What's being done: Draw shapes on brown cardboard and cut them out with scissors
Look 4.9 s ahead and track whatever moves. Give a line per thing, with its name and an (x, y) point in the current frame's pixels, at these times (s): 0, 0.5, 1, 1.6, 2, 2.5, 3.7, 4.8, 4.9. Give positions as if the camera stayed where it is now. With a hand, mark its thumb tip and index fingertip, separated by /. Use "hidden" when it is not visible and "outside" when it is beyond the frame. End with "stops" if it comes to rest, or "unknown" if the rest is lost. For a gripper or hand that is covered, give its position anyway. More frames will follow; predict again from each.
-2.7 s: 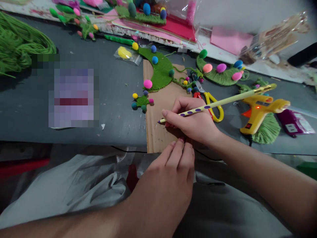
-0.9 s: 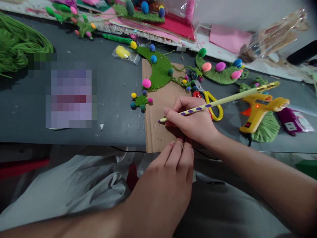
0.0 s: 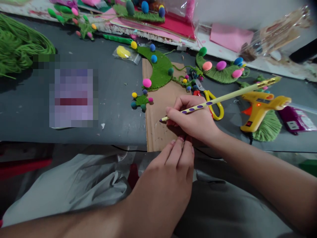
yellow pencil with purple dots: (218, 100) (219, 101) (217, 100) (230, 109) (224, 103) (223, 103) (223, 104) (222, 102) (222, 102)
right hand: (166, 112)/(175, 118) (167, 113)/(176, 118) (166, 112)/(176, 118) (165, 119)/(180, 120) (169, 117)/(181, 123) (171, 120)/(181, 123) (171, 124)/(181, 127) stops

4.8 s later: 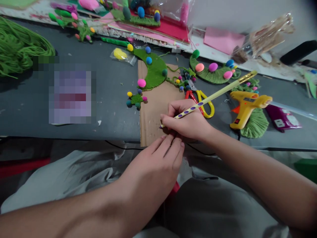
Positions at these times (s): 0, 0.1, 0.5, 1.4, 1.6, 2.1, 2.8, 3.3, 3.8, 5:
yellow pencil with purple dots: (207, 100) (207, 100) (212, 102) (213, 100) (212, 100) (215, 99) stops
left hand: (173, 165)/(182, 143) (172, 164)/(182, 143) (172, 163)/(183, 141) (171, 168)/(183, 143) (171, 168)/(184, 143) (170, 166)/(183, 143) (172, 168)/(183, 143) (172, 167)/(183, 143) (173, 167)/(183, 143) (177, 170)/(184, 144)

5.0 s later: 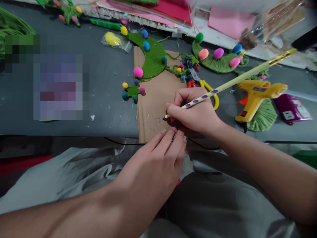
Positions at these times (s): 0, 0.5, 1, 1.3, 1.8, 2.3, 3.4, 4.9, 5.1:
yellow pencil with purple dots: (225, 87) (219, 87) (205, 89) (194, 84) (196, 81) (193, 83) (233, 85) (127, 43) (122, 42)
brown cardboard piece: (161, 95) (161, 95) (161, 95) (161, 95) (161, 95) (161, 95) (160, 99) (130, 101) (129, 100)
left hand: (178, 167)/(186, 139) (177, 165)/(186, 138) (177, 160)/(185, 137) (179, 159)/(186, 137) (181, 161)/(186, 141) (179, 162)/(186, 141) (169, 144)/(180, 134) (132, 148)/(148, 132) (134, 148)/(148, 131)
right hand: (167, 110)/(178, 114) (162, 110)/(176, 115) (139, 112)/(161, 113) (140, 106)/(155, 111) (144, 110)/(157, 111) (143, 108)/(155, 111) (170, 82)/(180, 94) (92, 83)/(114, 89) (90, 83)/(114, 87)

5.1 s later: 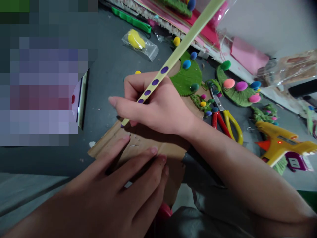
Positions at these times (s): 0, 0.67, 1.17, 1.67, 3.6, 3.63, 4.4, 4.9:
yellow pencil with purple dots: (173, 60) (182, 55) (175, 60) (178, 69) (183, 63) (184, 63) (184, 58) (183, 65)
left hand: (146, 198)/(167, 175) (146, 184)/(166, 174) (144, 184)/(165, 174) (145, 185)/(166, 170) (145, 186)/(164, 175) (145, 186)/(164, 175) (156, 224)/(166, 181) (145, 204)/(163, 171)
right hand: (105, 102)/(139, 114) (100, 105)/(135, 115) (101, 105)/(136, 114) (105, 107)/(132, 121) (112, 96)/(133, 114) (113, 94)/(134, 113) (109, 92)/(135, 113) (104, 112)/(131, 118)

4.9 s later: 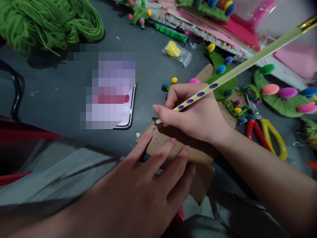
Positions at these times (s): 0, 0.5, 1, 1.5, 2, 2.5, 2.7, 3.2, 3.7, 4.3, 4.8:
yellow pencil with purple dots: (233, 73) (240, 70) (237, 70) (238, 70) (237, 70) (244, 67) stops
left hand: (178, 192)/(193, 167) (168, 186)/(191, 169) (168, 182)/(188, 167) (167, 180)/(188, 165) (166, 179)/(187, 164) stops
right hand: (153, 109)/(173, 116) (154, 107)/(173, 116) (153, 108)/(174, 116) (154, 107)/(173, 115) (154, 108)/(173, 116) (158, 104)/(174, 114) (160, 103)/(176, 113) (161, 103)/(176, 114) (160, 103)/(175, 113) stops

